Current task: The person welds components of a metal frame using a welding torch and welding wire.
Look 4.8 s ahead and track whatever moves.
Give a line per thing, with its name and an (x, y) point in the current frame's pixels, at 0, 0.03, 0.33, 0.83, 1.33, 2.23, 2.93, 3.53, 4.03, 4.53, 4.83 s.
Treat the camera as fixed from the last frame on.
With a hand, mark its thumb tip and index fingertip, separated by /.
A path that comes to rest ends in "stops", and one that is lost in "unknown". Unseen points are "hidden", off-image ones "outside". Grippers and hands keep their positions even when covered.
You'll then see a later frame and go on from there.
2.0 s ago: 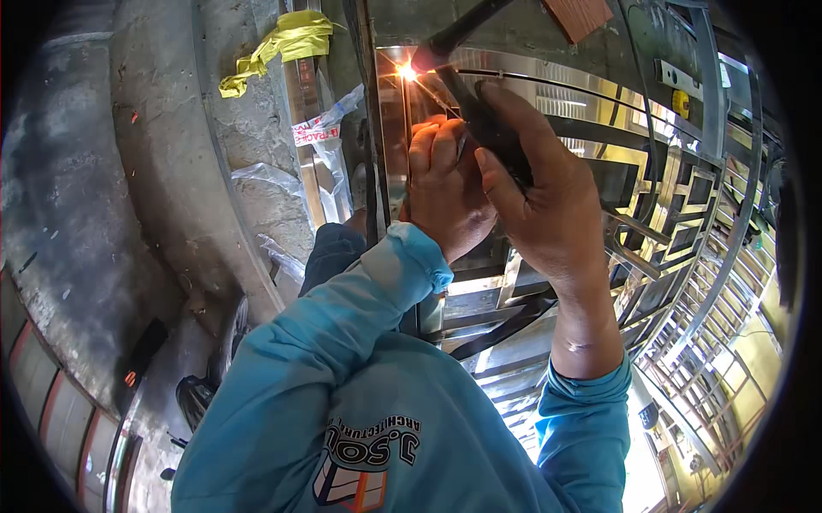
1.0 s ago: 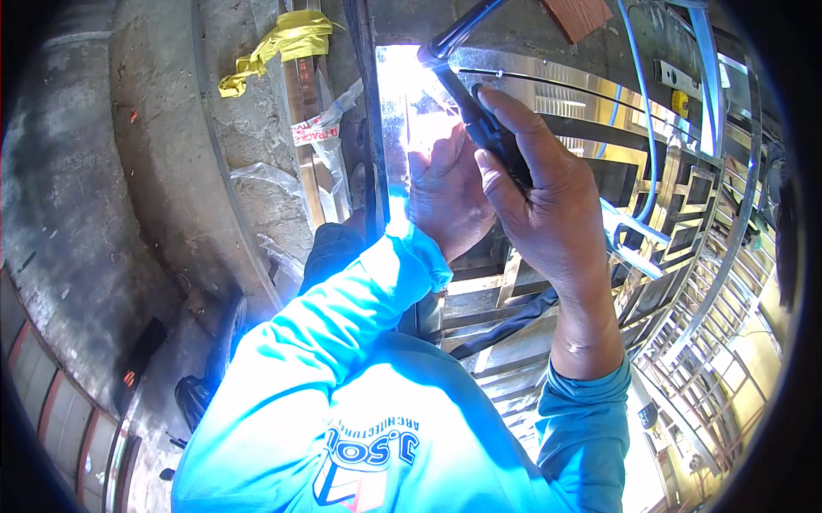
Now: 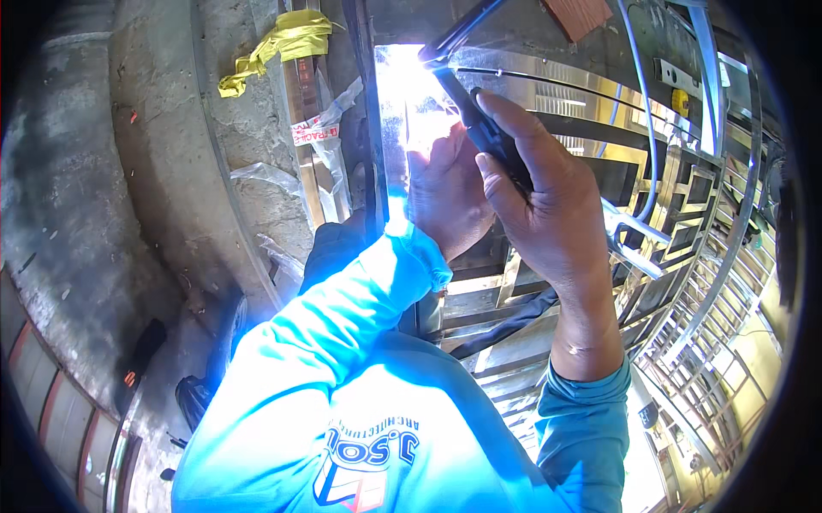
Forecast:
left hand: (500, 181)/(506, 151) (501, 182)/(507, 152) (495, 176)/(502, 146) (493, 176)/(503, 149) (497, 179)/(505, 155) (514, 202)/(513, 159) (512, 201)/(516, 168) (512, 200)/(515, 169) (520, 199)/(522, 170) (516, 197)/(518, 170) (521, 207)/(522, 176)
right hand: (493, 162)/(493, 99) (496, 161)/(495, 99) (488, 165)/(494, 98) (494, 165)/(499, 99) (496, 165)/(498, 103) (500, 173)/(507, 108) (491, 166)/(492, 104) (495, 164)/(502, 102) (499, 167)/(500, 106) stops

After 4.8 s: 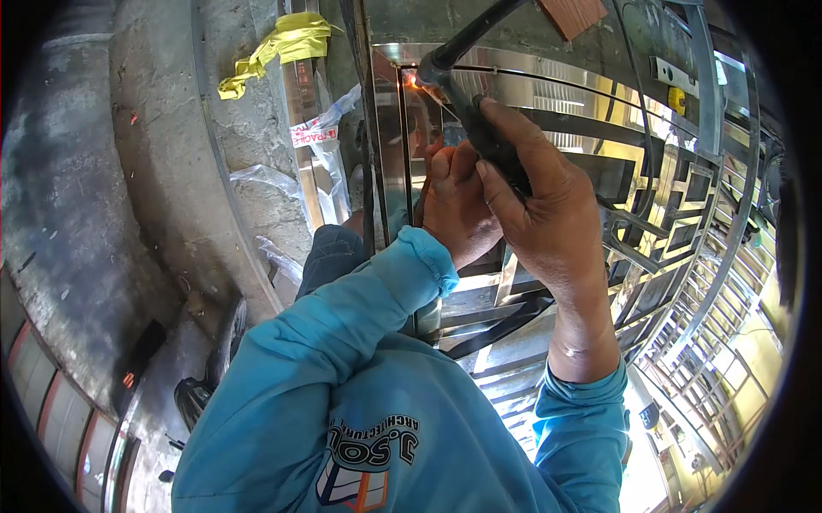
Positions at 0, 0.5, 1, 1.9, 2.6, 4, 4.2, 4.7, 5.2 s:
black TIG welding torch: (466, 108) (468, 107) (470, 110) (473, 112) (473, 114) (475, 118) (479, 120) stops
right hand: (491, 171)/(492, 108) (491, 170)/(495, 110) (488, 171)/(497, 108) (498, 171)/(504, 110) (495, 173)/(502, 111) (498, 174)/(502, 115) (499, 177)/(509, 117) stops

